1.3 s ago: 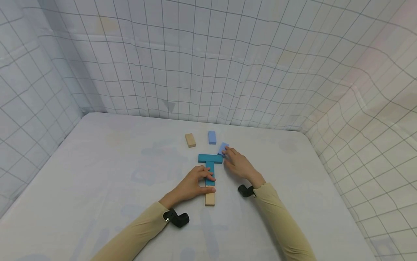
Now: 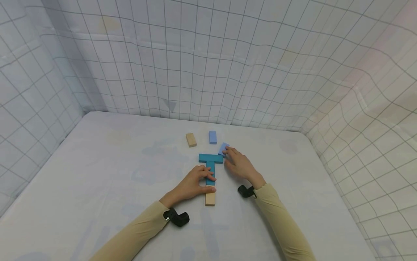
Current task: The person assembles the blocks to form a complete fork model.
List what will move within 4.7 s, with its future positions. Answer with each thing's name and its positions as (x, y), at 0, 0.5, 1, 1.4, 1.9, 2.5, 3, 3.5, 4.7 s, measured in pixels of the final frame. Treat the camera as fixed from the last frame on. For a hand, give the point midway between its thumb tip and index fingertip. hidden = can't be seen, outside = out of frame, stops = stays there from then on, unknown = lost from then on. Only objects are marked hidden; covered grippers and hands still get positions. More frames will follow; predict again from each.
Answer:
light blue rectangular block: (213, 137) (213, 137) (213, 137) (212, 138) (211, 142) (212, 145) stops
right hand: (218, 156) (218, 152) (212, 143) (210, 146) (209, 146) (209, 151) (209, 152) (209, 154) (205, 159)

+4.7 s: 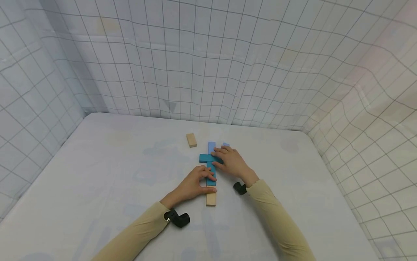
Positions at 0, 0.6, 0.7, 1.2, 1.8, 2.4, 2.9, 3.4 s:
short natural wood block: (192, 140) (192, 140) (192, 140) (192, 140) (192, 140) (192, 140) (196, 145) (198, 147)
left hand: (210, 186) (210, 186) (210, 187) (209, 188) (200, 165) (186, 147) (190, 153) (192, 155)

